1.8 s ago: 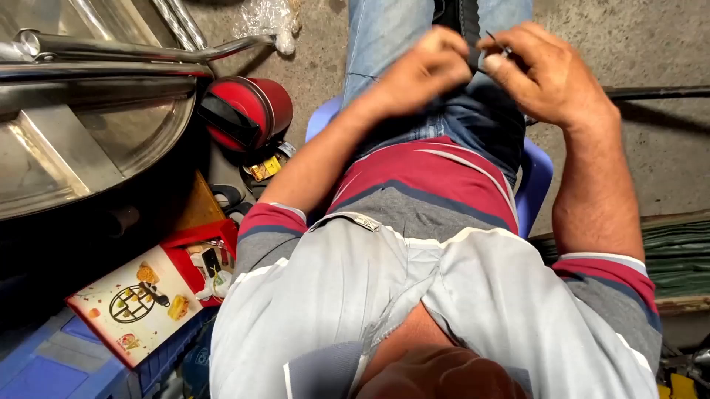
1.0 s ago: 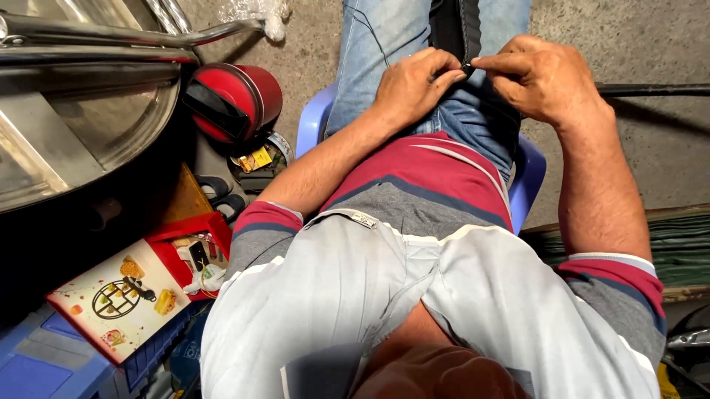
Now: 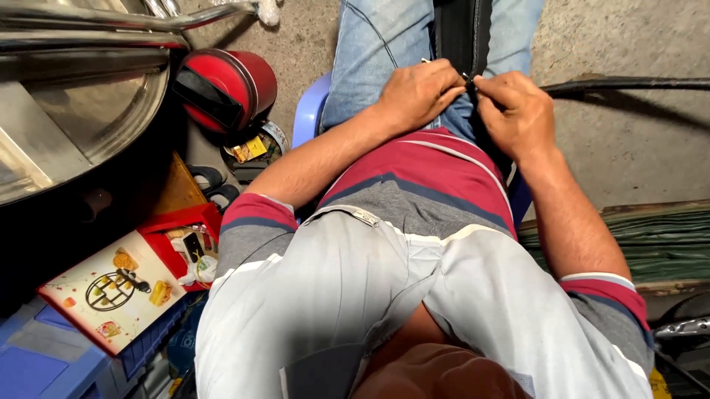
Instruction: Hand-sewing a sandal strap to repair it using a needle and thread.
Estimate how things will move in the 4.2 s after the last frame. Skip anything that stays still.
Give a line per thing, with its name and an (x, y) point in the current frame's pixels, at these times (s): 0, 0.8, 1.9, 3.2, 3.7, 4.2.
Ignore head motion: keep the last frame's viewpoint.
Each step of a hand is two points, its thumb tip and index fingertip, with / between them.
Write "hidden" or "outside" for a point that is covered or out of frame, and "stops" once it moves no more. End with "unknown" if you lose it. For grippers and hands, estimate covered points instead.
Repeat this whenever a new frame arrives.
sewing awl needle with brass handle: (472, 81) (471, 73) (518, 79) (510, 65) (482, 73) (508, 77)
thin black thread: (382, 40) (380, 52) (374, 46) hidden (452, 74) hidden
left hand: (464, 88)/(456, 86) (450, 80)/(474, 64) (449, 91)/(462, 34) (444, 59)/(450, 48) (428, 83)/(434, 84) (459, 87)/(465, 59)
right hand: (485, 92)/(474, 80) (482, 84)/(479, 73) (488, 81)/(490, 75) (480, 58)/(479, 61) (477, 81)/(481, 63) (484, 76)/(480, 73)

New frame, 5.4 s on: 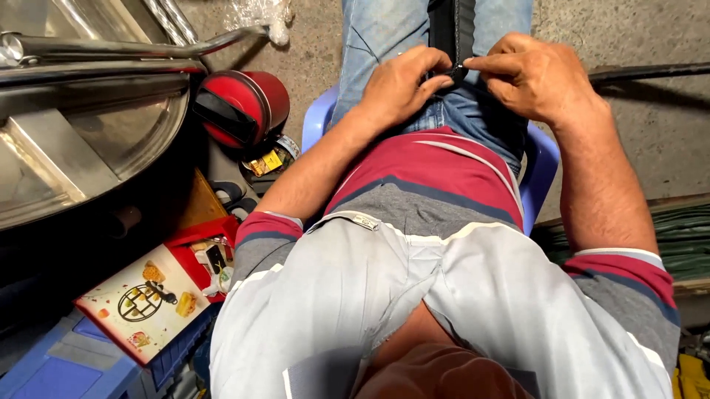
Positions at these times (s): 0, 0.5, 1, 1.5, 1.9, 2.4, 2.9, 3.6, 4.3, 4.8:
black sandal: (451, 31) (451, 41) (452, 39) (454, 47) (454, 42) (451, 38) (451, 41) (452, 42) (452, 39) (455, 37)
sewing awl needle with brass handle: (464, 68) (467, 70) (466, 69) (457, 79) (459, 83) (475, 87) (491, 92) (492, 86) (493, 81) (496, 79)
thin black thread: (368, 47) (374, 60) (373, 56) (365, 53) (363, 60) (366, 55) (367, 55) (373, 44) hidden hidden
left hand: (449, 81)/(445, 68) (460, 81)/(459, 79) (460, 83)/(458, 82) (424, 95)/(421, 97) (444, 73)/(453, 69) (442, 77)/(470, 56) (432, 97)/(449, 49) (441, 96)/(444, 64) (415, 89)/(429, 105) (437, 80)/(455, 67)
right hand: (493, 77)/(470, 62) (483, 80)/(472, 64) (484, 77)/(472, 67) (472, 90)/(463, 76) (470, 92)/(463, 76) (525, 98)/(509, 79) (468, 106)/(470, 103) (613, 42)/(628, 19) (475, 82)/(473, 79) (476, 81)/(477, 80)

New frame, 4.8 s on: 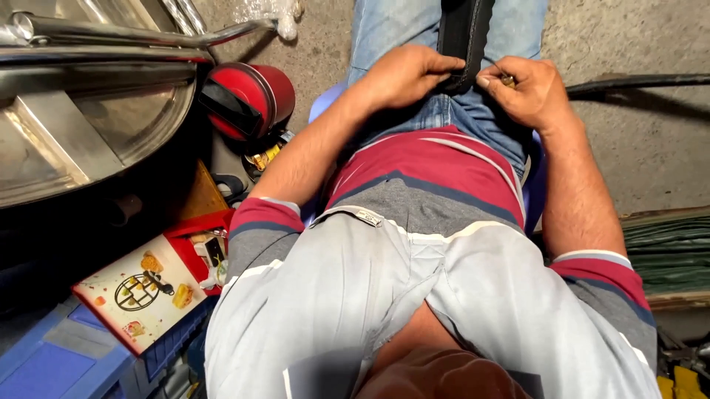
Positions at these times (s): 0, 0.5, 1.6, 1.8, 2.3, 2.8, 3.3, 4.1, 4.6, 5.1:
sewing awl needle with brass handle: (505, 79) (475, 70) (473, 72) (470, 70) (488, 74) (507, 77) (528, 81) (520, 79) (515, 83) (510, 86)
thin black thread: hidden (395, 54) (380, 51) (382, 50) (373, 44) (375, 54) (377, 52) (376, 60) (418, 75) (454, 87)
left hand: (446, 77)/(465, 65) outside (465, 81)/(463, 82) (464, 81)/(458, 83) (468, 86)/(467, 88) (458, 87)/(489, 66) (460, 91)/(484, 59) (466, 73)/(479, 57) (445, 80)/(455, 66) (439, 92)/(443, 89)
right hand: (484, 81)/(486, 79) (497, 84)/(481, 65) (495, 76)/(477, 68) (482, 73)/(474, 67) (484, 95)/(476, 85) (503, 110)/(481, 90) (497, 83)/(501, 87) (498, 76)/(497, 89) (471, 79)/(473, 80) (538, 71)/(536, 42)

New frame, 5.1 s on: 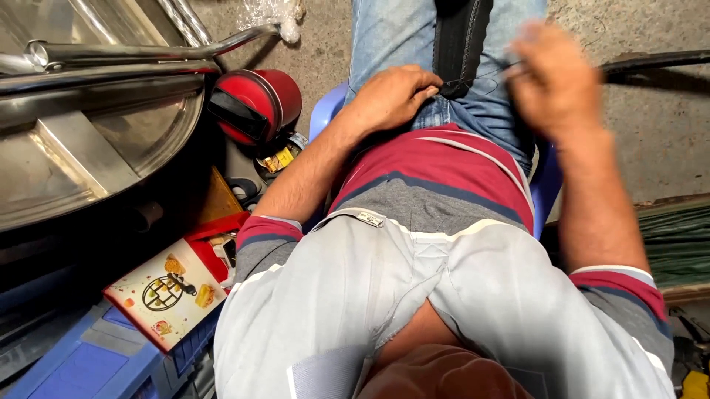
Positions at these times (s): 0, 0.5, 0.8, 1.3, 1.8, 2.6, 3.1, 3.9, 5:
sewing awl needle with brass handle: (512, 80) (509, 83) (503, 84) (478, 72) (474, 74) (474, 74) (491, 75) (522, 76) (507, 74)
thin black thread: (455, 83) (430, 73) (415, 68) (390, 58) (379, 49) (378, 54) (366, 50) (373, 55) (462, 79)
left hand: (438, 90)/(443, 86) (451, 72)/(463, 51) (453, 77)/(465, 56) (348, 9)/outside (463, 89)/(455, 81) (467, 84)/(465, 85) (453, 87)/(456, 90) (457, 74)/(487, 54) (436, 86)/(441, 86)
right hand: (544, 61)/(540, 31) (489, 81)/(494, 78) (485, 83)/(493, 80) (498, 90)/(482, 66) (502, 83)/(479, 71) (489, 83)/(478, 69) (486, 90)/(477, 74) (500, 89)/(507, 68) (556, 60)/(563, 22)

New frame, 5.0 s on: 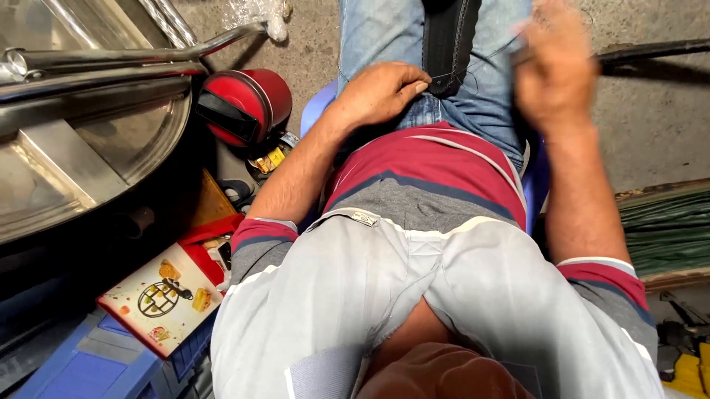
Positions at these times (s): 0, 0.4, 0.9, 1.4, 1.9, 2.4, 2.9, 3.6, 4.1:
black sandal: (448, 42) (455, 39) (452, 31) (450, 42) (453, 32) (450, 37) (455, 30) stops
sewing awl needle with brass handle: (494, 71) (490, 71) (491, 70) (468, 70) (459, 71) (462, 67) (465, 64) (476, 64) hidden
thin black thread: (449, 78) (429, 70) (405, 60) (380, 51) (364, 49) (365, 60) (362, 55) (365, 56) (357, 43)
left hand: (424, 86)/(429, 85) (422, 61)/(439, 65) (430, 72)/(451, 56) (327, 14)/(313, 26) (452, 82)/(444, 70) (454, 80)/(452, 78) (460, 80)/(463, 74) (465, 84)/(469, 74) (452, 76)/(455, 77)
right hand: (543, 55)/(548, 18) (478, 75)/(474, 69) (476, 78)/(478, 74) (490, 80)/(477, 64) (491, 76)/(467, 63) (476, 81)/(465, 64) (486, 72)/(472, 63) (497, 70)/(483, 61) (483, 82)/(470, 69)

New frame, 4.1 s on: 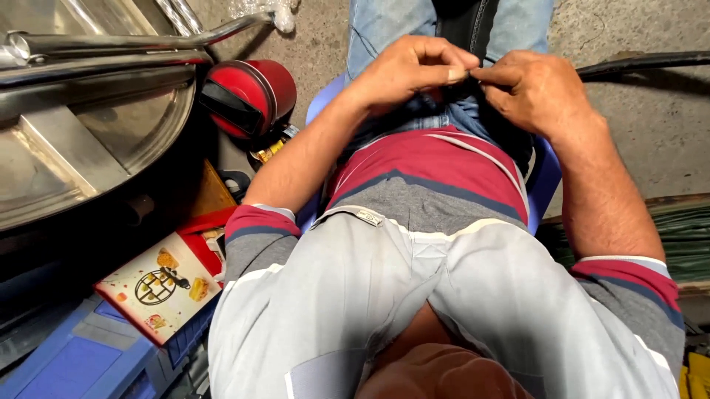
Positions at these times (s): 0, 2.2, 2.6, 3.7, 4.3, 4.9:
black sandal: (466, 29) (463, 51) (467, 51) (458, 60) (466, 48) (463, 46)
sewing awl needle with brass handle: hidden (490, 80) (509, 79) (467, 85) (472, 83) (475, 82)
thin black thread: (364, 42) (458, 89) (438, 84) (383, 70) (371, 73) (368, 72)
left hand: (458, 80)/(461, 81) (434, 107)/(441, 110) (444, 105)/(455, 74) (312, 40)/(322, 43) (469, 97)/(470, 92) (465, 97)/(470, 92)
right hand: (489, 86)/(476, 72) (491, 81)/(491, 63) (485, 87)/(485, 79) (493, 94)/(474, 81) (495, 97)/(484, 75) (498, 85)/(480, 80)

